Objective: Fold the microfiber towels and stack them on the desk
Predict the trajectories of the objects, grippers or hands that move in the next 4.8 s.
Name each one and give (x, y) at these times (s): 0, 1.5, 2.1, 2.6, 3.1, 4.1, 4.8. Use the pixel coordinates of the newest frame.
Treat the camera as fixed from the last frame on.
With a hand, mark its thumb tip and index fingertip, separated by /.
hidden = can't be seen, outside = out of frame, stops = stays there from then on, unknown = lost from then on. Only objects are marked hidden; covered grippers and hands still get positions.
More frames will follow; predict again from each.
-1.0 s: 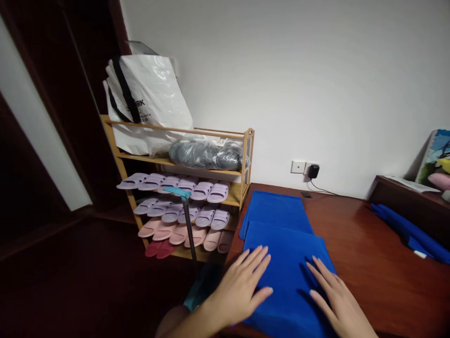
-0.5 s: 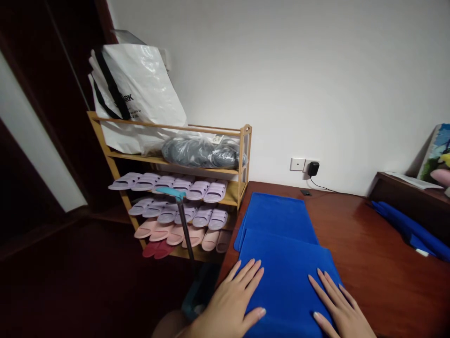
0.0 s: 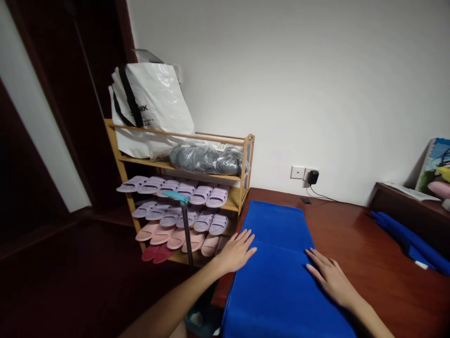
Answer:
blue microfiber towel: (283, 299) (295, 307) (303, 286) (310, 262) (287, 245) (274, 249) (276, 255)
left hand: (256, 248)/(257, 235) (233, 275)/(232, 274) (232, 198)/(231, 202) (239, 167)/(235, 170) (253, 181)/(253, 185) (267, 218)/(266, 211) (264, 264)/(269, 245)

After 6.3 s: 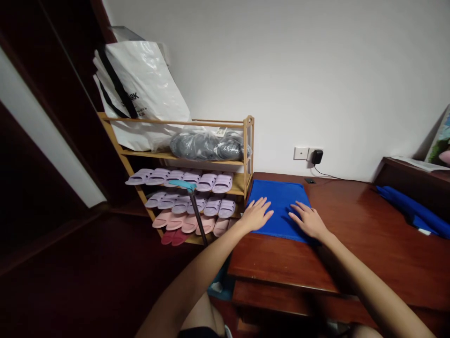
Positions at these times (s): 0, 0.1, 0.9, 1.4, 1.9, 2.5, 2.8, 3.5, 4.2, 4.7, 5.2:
blue microfiber towel: (278, 207) (279, 208) (278, 192) (277, 189) stops
blue microfiber towel with white tag: (415, 210) (415, 210) (415, 210) (415, 210) (413, 206) (397, 221) (376, 242) (340, 264) (310, 259) (309, 251) (312, 247)
left hand: (272, 215)/(271, 206) (272, 213)/(270, 202) (276, 204)/(273, 196) (275, 201)/(272, 193) (275, 198)/(273, 192) (275, 199)/(273, 193) (276, 205)/(278, 193) (333, 284)/(339, 257) (286, 305)/(297, 268) (280, 286)/(292, 268) (274, 289)/(287, 267)
right hand: (291, 217)/(291, 209) (290, 217)/(292, 206) (284, 207)/(286, 198) (286, 206)/(286, 197) (405, 223)/(415, 221) (375, 251)/(380, 243) (368, 248)/(378, 231) (334, 268)/(334, 259) (326, 269)/(325, 263) (311, 278)/(314, 261) (359, 268)/(353, 254)

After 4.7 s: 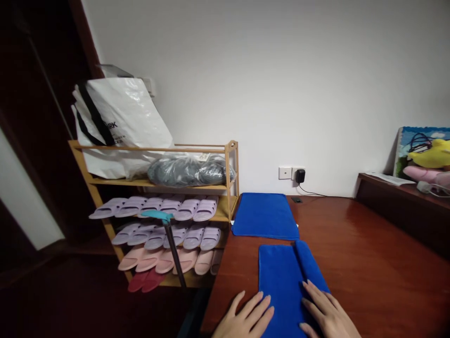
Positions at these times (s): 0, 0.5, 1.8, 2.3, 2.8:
blue microfiber towel with white tag: (292, 289) (288, 283) (281, 265) (266, 265) (269, 273)
left hand: outside/(277, 312) outside/(270, 313) (251, 229)/(254, 217) (237, 308)/(250, 283) (217, 306)/(232, 286)
right hand: (300, 324)/(302, 299) (351, 301)/(344, 283) (297, 226)/(300, 223) (284, 268)/(284, 256) (251, 320)/(251, 314)

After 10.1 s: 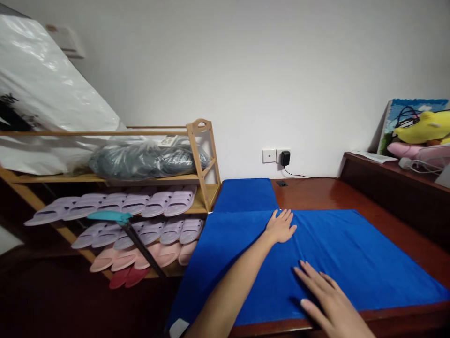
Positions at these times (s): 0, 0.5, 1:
right hand: (304, 302)/(296, 267) (390, 275)/(375, 256) (360, 228)/(360, 214)

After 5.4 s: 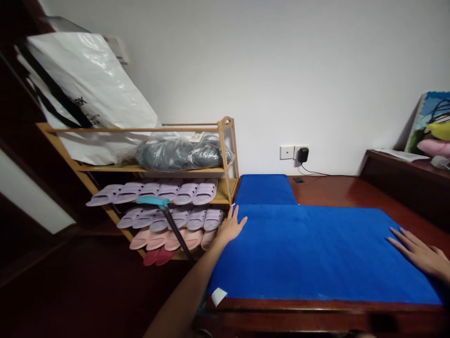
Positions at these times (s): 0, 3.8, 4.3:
blue microfiber towel with white tag: (320, 247) (308, 217) (303, 205)
left hand: (246, 217)/(238, 206) (248, 154)/(243, 150) (237, 151)/(234, 153)
right hand: (395, 240)/(390, 232) (410, 159)/(406, 152) (402, 155)/(402, 157)

